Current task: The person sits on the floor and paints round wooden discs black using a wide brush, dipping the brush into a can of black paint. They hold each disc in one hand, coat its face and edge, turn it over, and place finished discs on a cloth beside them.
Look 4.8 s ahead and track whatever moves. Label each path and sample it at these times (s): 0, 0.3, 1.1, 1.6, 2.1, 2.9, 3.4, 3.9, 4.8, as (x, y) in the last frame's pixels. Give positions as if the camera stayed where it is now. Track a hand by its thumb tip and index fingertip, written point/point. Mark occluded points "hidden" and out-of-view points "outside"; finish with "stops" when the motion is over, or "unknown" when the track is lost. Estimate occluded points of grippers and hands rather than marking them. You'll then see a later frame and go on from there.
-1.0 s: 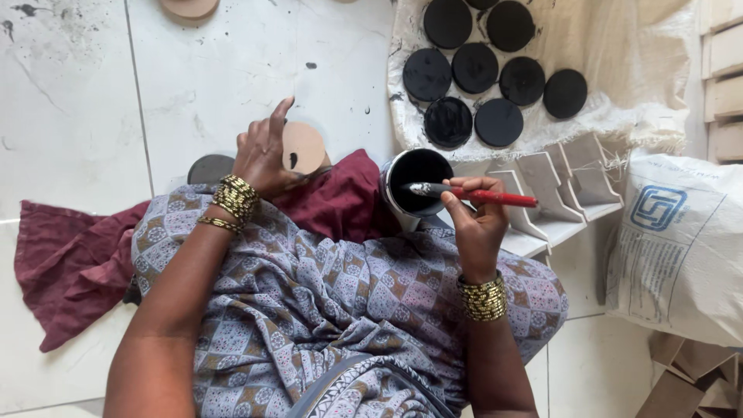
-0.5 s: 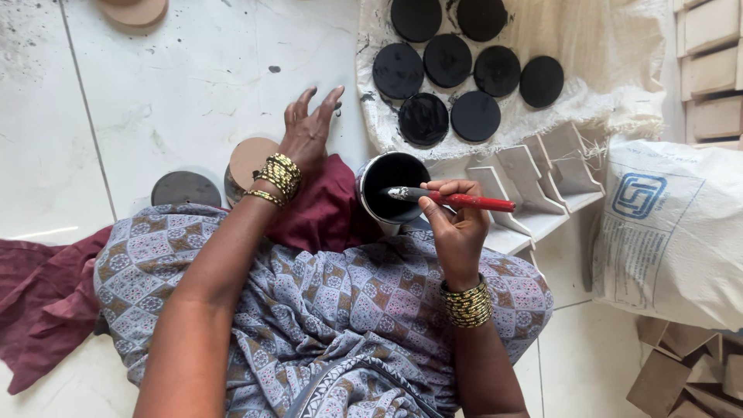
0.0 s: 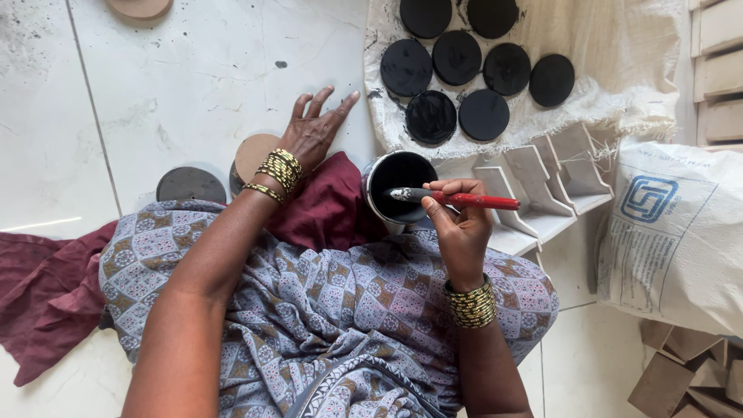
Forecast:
red-handled paintbrush: (450, 197) (457, 196) (460, 183) (458, 186) (464, 196) (464, 196) (463, 198) (468, 198) (471, 180)
crumpled maroon rag: (329, 207) (329, 207) (339, 209) (333, 164) (341, 181) (336, 170) (319, 158) (325, 177) (325, 181)
left hand: (323, 122)/(361, 85) (288, 122)/(300, 68) (347, 183)/(337, 147) (338, 78)/(331, 70) (351, 106)/(351, 101) (332, 94)/(335, 89) (349, 125)/(351, 78) (338, 149)/(368, 115) (346, 158)/(365, 123)
right hand: (426, 199)/(447, 187) (432, 196)/(454, 186) (435, 182)/(456, 171) (439, 186)/(459, 176) (443, 195)/(464, 186) (443, 196)/(466, 187) (441, 199)/(463, 189) (446, 197)/(468, 187) (447, 180)/(464, 172)

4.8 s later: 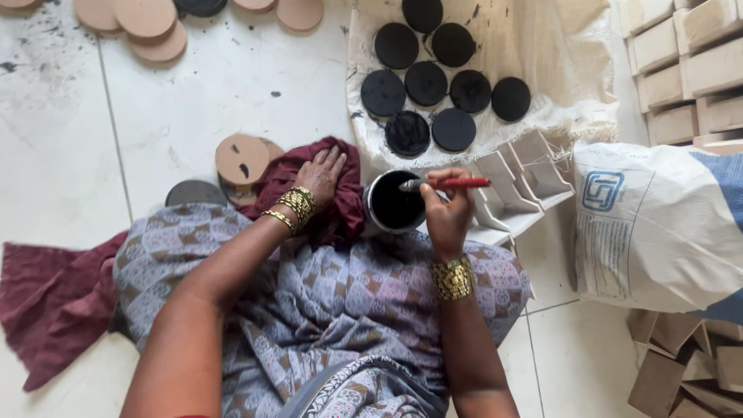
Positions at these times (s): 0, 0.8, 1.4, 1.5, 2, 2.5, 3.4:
red-handled paintbrush: (443, 183) (433, 179) (437, 183) (437, 184) (461, 194) (491, 211) (363, 201)
crumpled maroon rag: (316, 192) (322, 246) (315, 234) stops
tan wooden disc with black smudges: (241, 159) (241, 159) (265, 158) (278, 161) (276, 159) (282, 200) (273, 183)
left hand: (335, 175)/(351, 144) (313, 190)/(315, 182) (273, 145)/(237, 129) (290, 151)/(250, 120) (301, 186)/(267, 112) (316, 217)/(254, 144) (246, 171)/(287, 150)
right hand: (423, 186)/(436, 176) (412, 179)/(426, 171) (415, 184)/(429, 175) (415, 185)/(430, 177) (443, 193)/(462, 185) (513, 213)/(528, 211) (392, 210)/(408, 204)

